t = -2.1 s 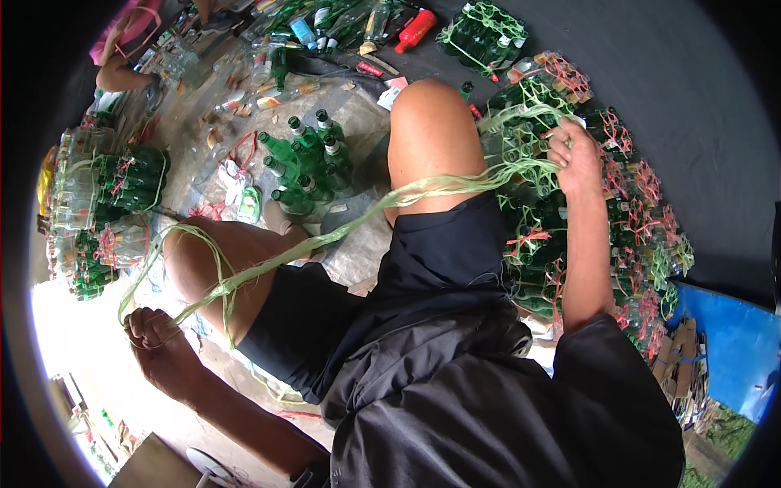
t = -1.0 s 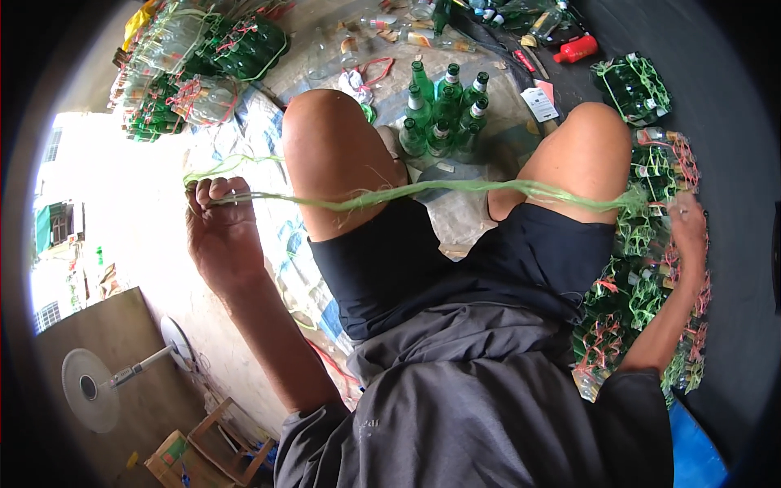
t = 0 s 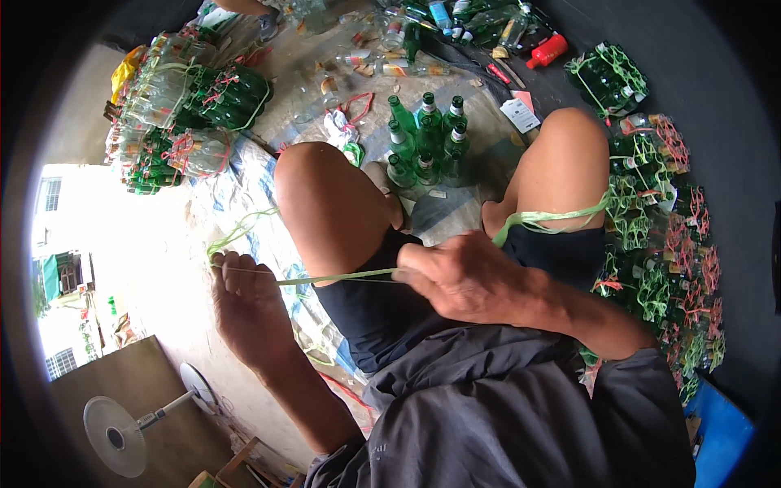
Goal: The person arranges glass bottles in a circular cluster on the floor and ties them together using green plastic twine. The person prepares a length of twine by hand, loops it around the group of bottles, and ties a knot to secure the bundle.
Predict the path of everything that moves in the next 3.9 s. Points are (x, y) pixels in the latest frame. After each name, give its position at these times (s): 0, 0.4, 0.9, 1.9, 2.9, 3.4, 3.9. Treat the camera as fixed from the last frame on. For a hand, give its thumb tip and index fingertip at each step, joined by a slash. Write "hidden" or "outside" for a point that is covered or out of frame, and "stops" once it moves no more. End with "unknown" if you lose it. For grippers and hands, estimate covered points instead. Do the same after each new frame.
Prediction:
green plastic twine: (354, 274) (370, 281) (365, 292) (367, 314) (363, 303) (451, 260) (473, 240)
left hand: (216, 275)/(217, 269) (222, 276)/(227, 269) (208, 290)/(214, 295) (206, 361)/(209, 363) (279, 272)/(270, 265) (451, 272)/(448, 259) (414, 267)/(415, 270)
right hand: (403, 281)/(428, 273) (452, 278)/(469, 273) (460, 290)/(478, 286) (504, 257)/(519, 252) (490, 247)/(499, 241) (472, 260)/(491, 252) (529, 225)/(553, 228)

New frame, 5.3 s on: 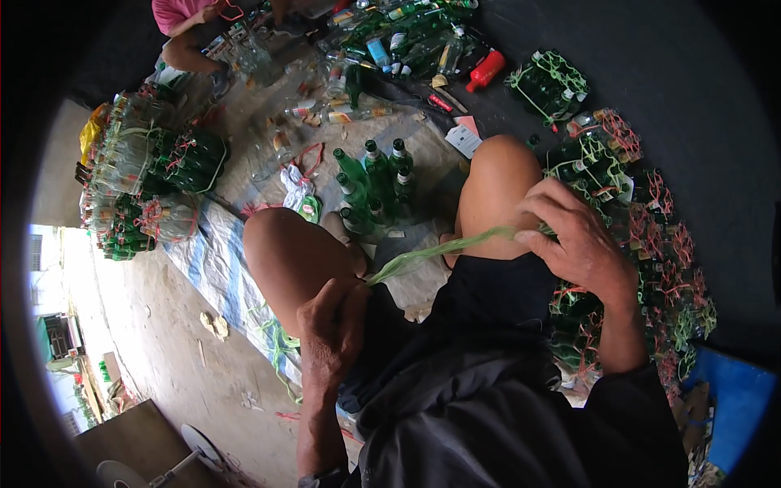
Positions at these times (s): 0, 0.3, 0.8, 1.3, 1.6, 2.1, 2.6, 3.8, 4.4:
green plastic twine: (433, 251) (436, 250) (435, 260) (435, 258) (443, 267) (442, 257) (393, 296) (356, 294) (360, 280)
left hand: (359, 295)/(356, 294) (357, 294)/(356, 294) (354, 300)/(353, 298) (355, 300)/(354, 302) (359, 313)/(360, 312) (369, 302)/(371, 299) (386, 309)/(385, 302) (297, 324)/(291, 316) (300, 319)/(299, 313)
right hand: (529, 239)/(529, 220) (584, 213)/(591, 171) (668, 280)/(714, 213) (696, 313)/(743, 235) (696, 313)/(735, 243) (672, 308)/(703, 193) (401, 326)/(382, 284) (460, 256)/(462, 255) (474, 234)/(479, 236)

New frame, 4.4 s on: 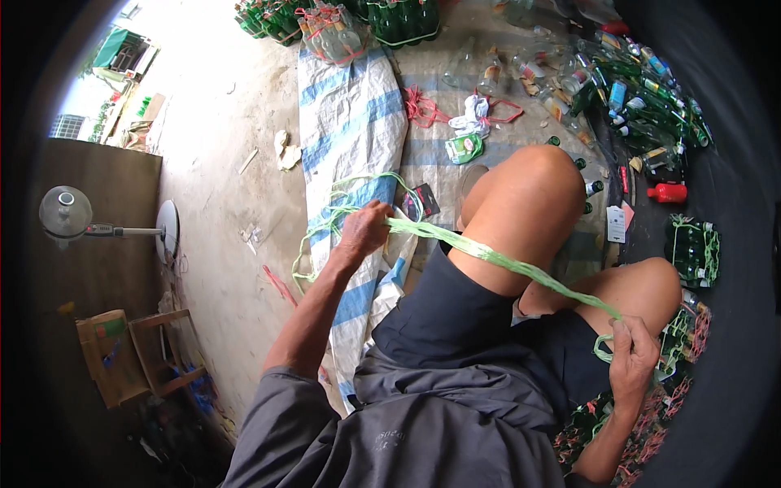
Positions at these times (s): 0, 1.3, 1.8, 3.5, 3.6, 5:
green plastic twine: (494, 256) (459, 291) (403, 276) (568, 166) (569, 164) (495, 155)
left hand: (386, 223)/(390, 219) (372, 243)/(376, 243) (295, 183)/(307, 174) (390, 111)/(394, 110) (390, 112)/(393, 111) (361, 137)/(354, 135)
right hand: (621, 323)/(619, 325) (544, 327)/(549, 324) (502, 310)/(508, 304) (692, 244)/(688, 248) (690, 240)/(686, 244) (603, 157)/(612, 170)

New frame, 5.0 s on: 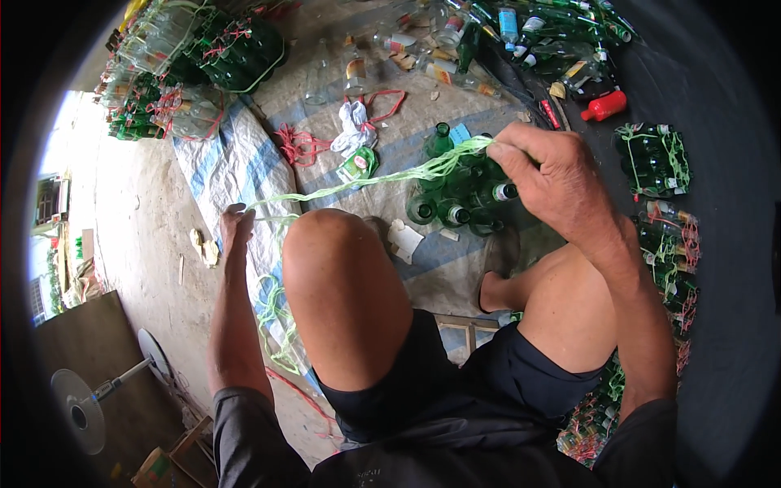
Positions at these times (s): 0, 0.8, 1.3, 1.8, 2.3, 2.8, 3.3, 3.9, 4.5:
green plastic twine: (378, 179) (419, 198) (445, 183) (456, 159) (453, 162) (471, 175) (460, 212) (422, 241) (485, 228)
small wooden stool: (467, 333) (467, 333) (456, 336) (454, 284) (440, 292) (442, 341) (440, 377) stops
left hand: (253, 211)/(247, 209) (294, 287)/(290, 276) (318, 321)/(310, 307) (387, 248)/(382, 219) (391, 224)/(390, 201) (387, 267)/(390, 231) (423, 284)/(405, 284) (361, 223)/(376, 209) (470, 231)/(437, 227)
right hand: (499, 150)/(519, 158) (488, 159)/(500, 159) (504, 189)/(510, 180) (530, 187)/(541, 164) (539, 169)/(536, 161) (540, 242)/(565, 207) (544, 288)/(551, 283) (495, 264)/(509, 271) (513, 232)/(520, 240)

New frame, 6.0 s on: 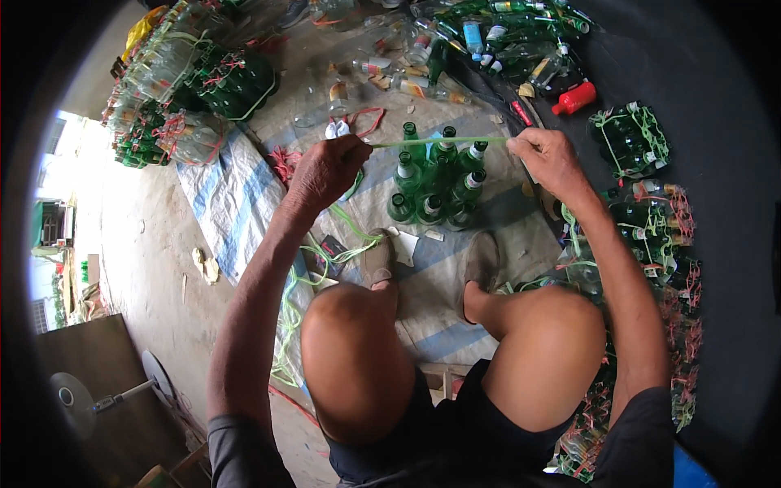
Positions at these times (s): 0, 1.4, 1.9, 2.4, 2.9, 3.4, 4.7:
green plastic twine: (437, 140) (365, 219) (361, 239) (323, 238) (342, 249) (343, 252) (424, 256)
left hand: (365, 153)/(363, 152) (389, 157)/(386, 159) (386, 177)/(387, 181) (380, 210)/(380, 219) (390, 241)/(393, 252) (394, 244)/(398, 258) (436, 273)/(438, 276)
right hand: (510, 144)/(518, 153) (492, 179)/(492, 184) (487, 199)/(483, 202) (486, 208)/(482, 207) (480, 220)/(476, 220) (470, 238)/(469, 233) (460, 245)/(453, 260)

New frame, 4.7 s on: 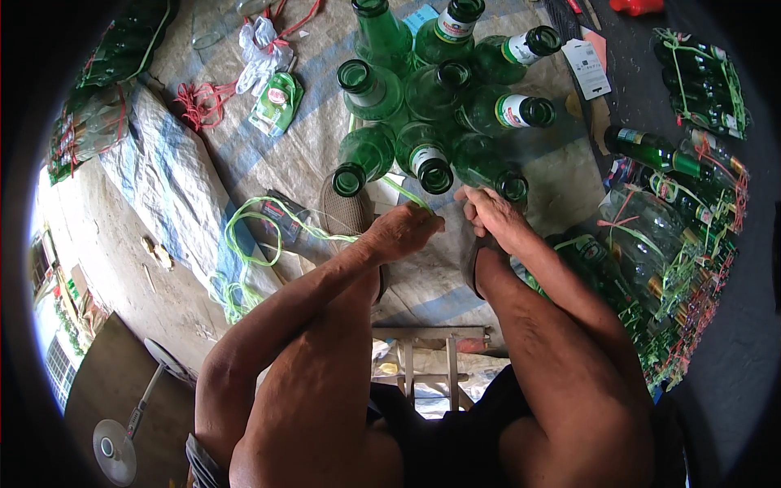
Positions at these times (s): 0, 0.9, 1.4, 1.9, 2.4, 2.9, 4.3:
green plastic twine: (415, 200) (424, 196) (430, 197) (440, 222) (455, 236) (487, 213) (466, 248)
left hand: (435, 229)/(438, 229) (458, 215)/(446, 237) (455, 201)/(464, 223) (458, 199)/(467, 211) (461, 196)/(455, 224) (454, 197)/(444, 223) (452, 200)/(455, 224)
right hand: (470, 183)/(459, 202) (451, 195)/(440, 205) (458, 197)/(450, 212) (449, 246)/(451, 248) (478, 219)/(472, 217) (515, 222)/(523, 242) (463, 190)/(462, 198)

